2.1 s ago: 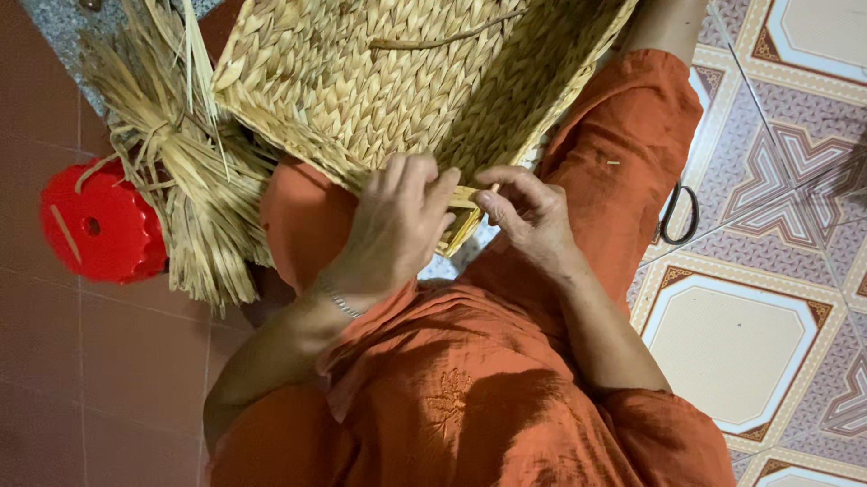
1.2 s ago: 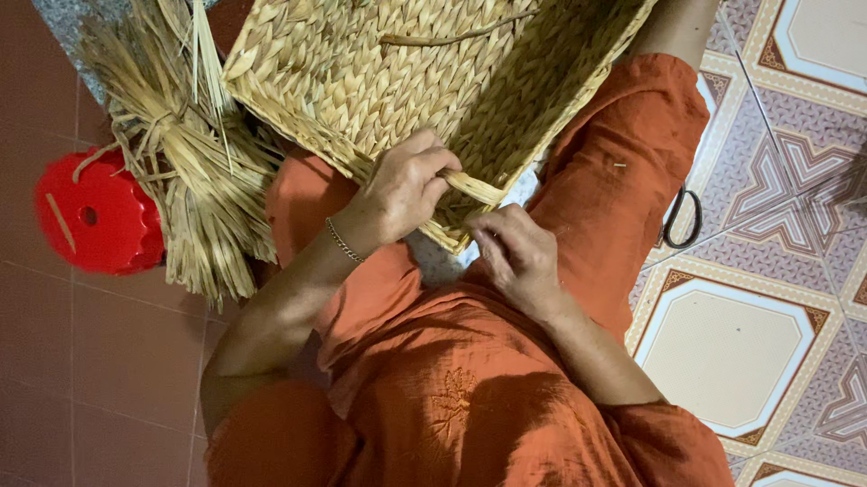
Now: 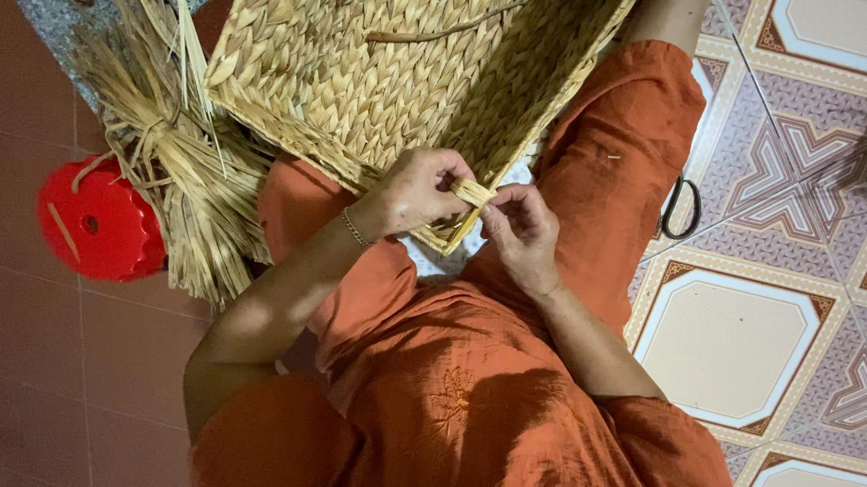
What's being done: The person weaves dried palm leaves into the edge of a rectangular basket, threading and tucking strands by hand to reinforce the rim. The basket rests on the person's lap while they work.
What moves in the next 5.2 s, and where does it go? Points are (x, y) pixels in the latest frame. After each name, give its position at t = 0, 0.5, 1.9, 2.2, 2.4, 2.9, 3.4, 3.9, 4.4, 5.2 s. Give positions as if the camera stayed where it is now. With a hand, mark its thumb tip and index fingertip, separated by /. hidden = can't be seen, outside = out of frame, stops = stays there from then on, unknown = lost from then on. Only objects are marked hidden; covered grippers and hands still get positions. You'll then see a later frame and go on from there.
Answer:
rectangular woven basket: (417, 74) (418, 74) (421, 76) (432, 69) (437, 59) (419, 77) (418, 73) (419, 74) (419, 85) (421, 78)
pale flat leaf strip: (473, 192) (474, 196) (490, 230) (499, 210) (500, 224) (493, 230) (492, 235) (476, 217) (459, 198) (471, 200)
left hand: (467, 206)/(469, 188) (470, 207)/(479, 181) (476, 214)/(471, 196) (486, 214)/(473, 202) (486, 210)/(475, 202) (480, 216)/(472, 194) (487, 217)/(478, 194) (487, 216)/(483, 197) (454, 199)/(458, 189) (446, 195)/(458, 189)
right hand: (484, 209)/(492, 202) (475, 213)/(489, 212) (508, 220)/(495, 237) (507, 227)/(509, 204) (493, 240)/(497, 213) (494, 241)/(512, 263) (491, 248)/(503, 271) (480, 266)/(508, 285) (486, 212)/(498, 203) (486, 212)/(498, 209)

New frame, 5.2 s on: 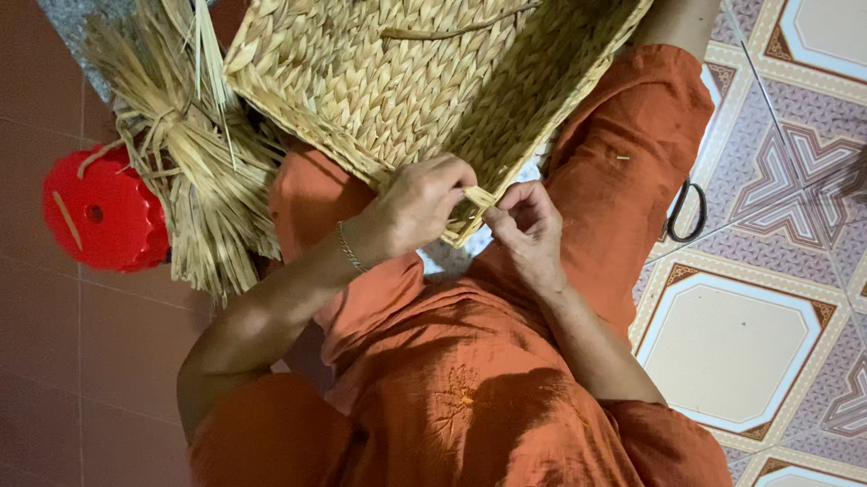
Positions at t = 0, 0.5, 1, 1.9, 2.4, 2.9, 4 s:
pale flat leaf strip: (478, 196) (479, 194) (479, 199) (480, 203) (484, 228) hidden hidden
left hand: (454, 191)/(466, 184) (464, 185)/(474, 178) (471, 200)/(478, 182) (475, 208)/(484, 188) (487, 226)/(477, 208) (474, 230)/(468, 204) (479, 229)/(481, 212)
right hand: (493, 210)/(504, 206) (490, 210)/(503, 205) (488, 214)/(494, 205) (486, 220)/(495, 214) (495, 248)/(495, 243) (485, 233)/(487, 238) (473, 245)/(492, 264)

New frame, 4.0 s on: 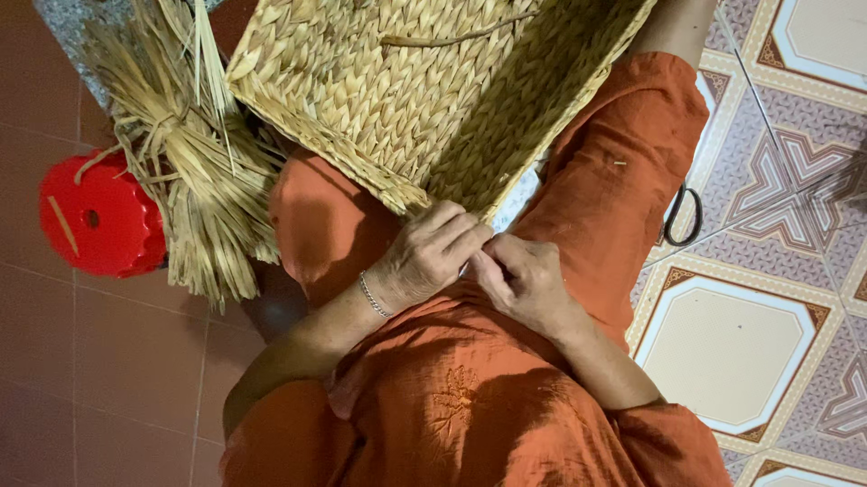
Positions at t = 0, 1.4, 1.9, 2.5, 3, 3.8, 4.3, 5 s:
rectangular woven basket: (436, 77) (429, 94) (419, 98) (416, 102) (424, 99) (433, 90) (462, 34) outside
pale flat leaf strip: hidden (478, 215) (475, 219) (483, 224) (489, 244) hidden hidden hidden
left hand: (483, 236)/(484, 220) (469, 223)/(476, 203) (475, 223)/(472, 212) (471, 229)/(471, 222) (474, 248)/(471, 227) (469, 236)/(467, 236) (467, 226)/(461, 222) (484, 223)/(483, 195)
right hand: (477, 252)/(495, 272) (479, 231)/(494, 226) (473, 238)/(485, 225) (481, 241)/(487, 235) (500, 250)/(506, 252) (499, 256)/(503, 250) (488, 222)/(498, 202) (497, 198)/(509, 171)

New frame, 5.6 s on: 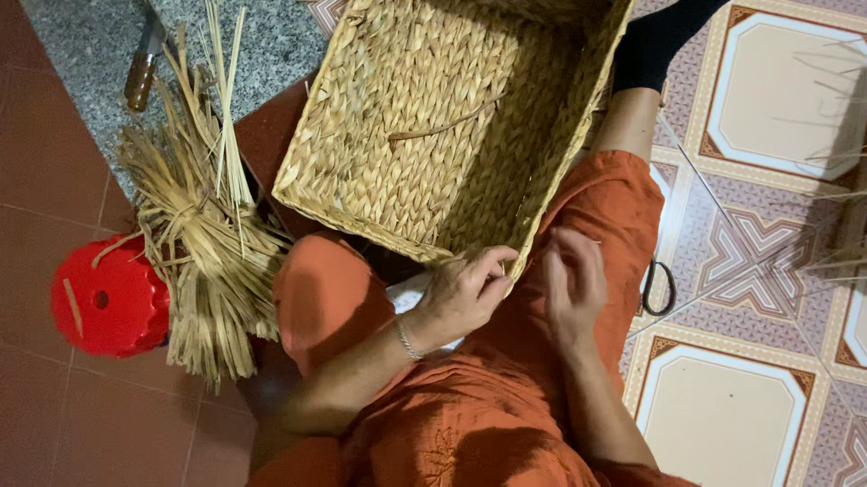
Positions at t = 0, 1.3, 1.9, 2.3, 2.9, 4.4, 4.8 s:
rectangular woven basket: (454, 122) (503, 129) (503, 129) (503, 129) (494, 162) (478, 158) (482, 158)
brown dried leaf strand: (444, 127) (568, 209) (568, 271) (559, 286) (537, 254) (511, 242) (489, 257)
left hand: (507, 277)/(513, 252) (525, 227)/(542, 216) (515, 323)/(517, 329) (517, 344)/(521, 340) (511, 266)/(514, 255) (490, 266)/(490, 264) (494, 263)/(492, 260)
right hand: (551, 256)/(560, 236) (591, 235)/(586, 215) (608, 269)/(599, 265) (598, 283)/(588, 267) (571, 281)/(566, 268) (551, 263)/(548, 256) (513, 263)/(508, 263)

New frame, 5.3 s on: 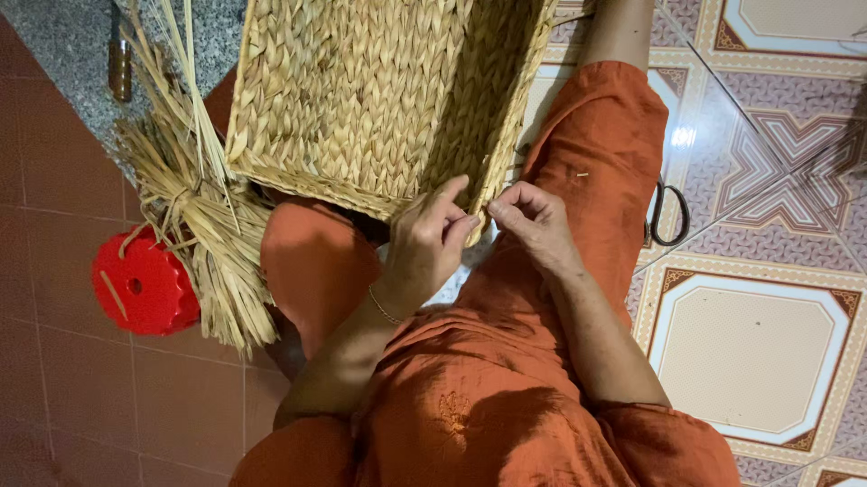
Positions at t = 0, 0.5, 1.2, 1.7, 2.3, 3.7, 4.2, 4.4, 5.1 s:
rectangular woven basket: (387, 95) (384, 99) (371, 101) (364, 102) (367, 104) (373, 99) (368, 103) (365, 105) (360, 112)
brown dried leaf strand: (485, 210) (481, 209) (485, 207) (489, 210) (497, 220) (494, 243) (442, 275) (434, 276) (426, 178)
left hand: (472, 214)/(465, 182) (477, 224)/(477, 197) (451, 198)/(450, 200) (477, 241)/(476, 238) (489, 256)/(488, 251) (486, 224)/(472, 217) (470, 226)/(472, 216) (456, 225)/(463, 214) (409, 153)/(409, 127)
right hand: (497, 208)/(497, 212) (491, 204)/(498, 212) (508, 214)/(504, 213) (495, 214)/(502, 211) (492, 229)/(507, 223) (499, 260)/(509, 263) (487, 231)/(501, 216) (488, 224)/(500, 224) (484, 226)/(488, 220)

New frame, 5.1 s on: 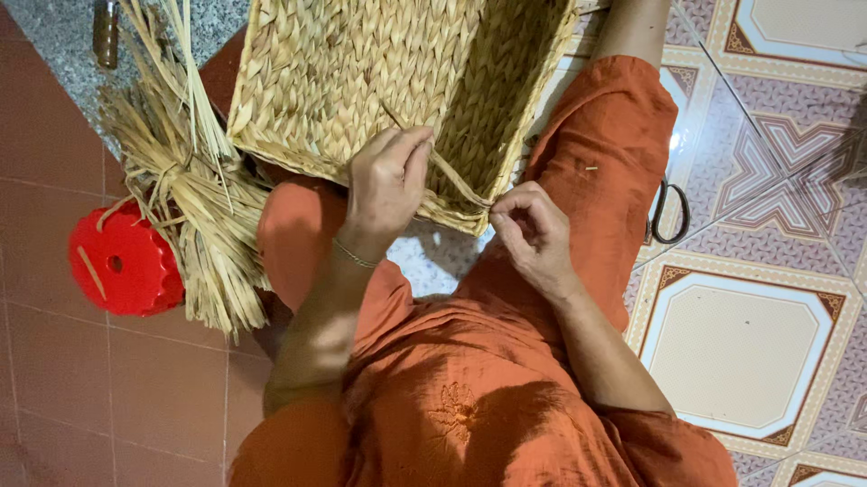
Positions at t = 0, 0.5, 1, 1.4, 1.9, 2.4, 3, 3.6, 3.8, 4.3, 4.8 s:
rectangular woven basket: (396, 88) (401, 94) (400, 100) (402, 102) (403, 105) (403, 96) (410, 85) (404, 89) (402, 89) (406, 94) (407, 96)
brown dried leaf strand: (440, 165) (460, 172) (468, 201) (466, 207) (476, 207) (475, 210) (525, 253) (515, 239) (507, 236) (504, 247) (528, 268)
left hand: (425, 137)/(429, 109) (437, 163)/(447, 162) (454, 211)/(467, 215) (472, 229)/(475, 216) (485, 227)/(486, 204) (476, 223)/(483, 210) (518, 242)/(491, 219) (517, 226)/(489, 211) (502, 212)/(489, 205) (493, 237)/(486, 212) (490, 234)/(481, 219)
right hand: (494, 217)/(500, 212) (494, 219)/(508, 215) (495, 229)/(515, 224) (497, 230)/(511, 224) (500, 230)/(507, 223) (504, 236)/(506, 236) (553, 281)/(558, 282) (530, 258)/(526, 244) (511, 247)/(520, 243) (514, 267)/(521, 282) (537, 263)/(536, 287)

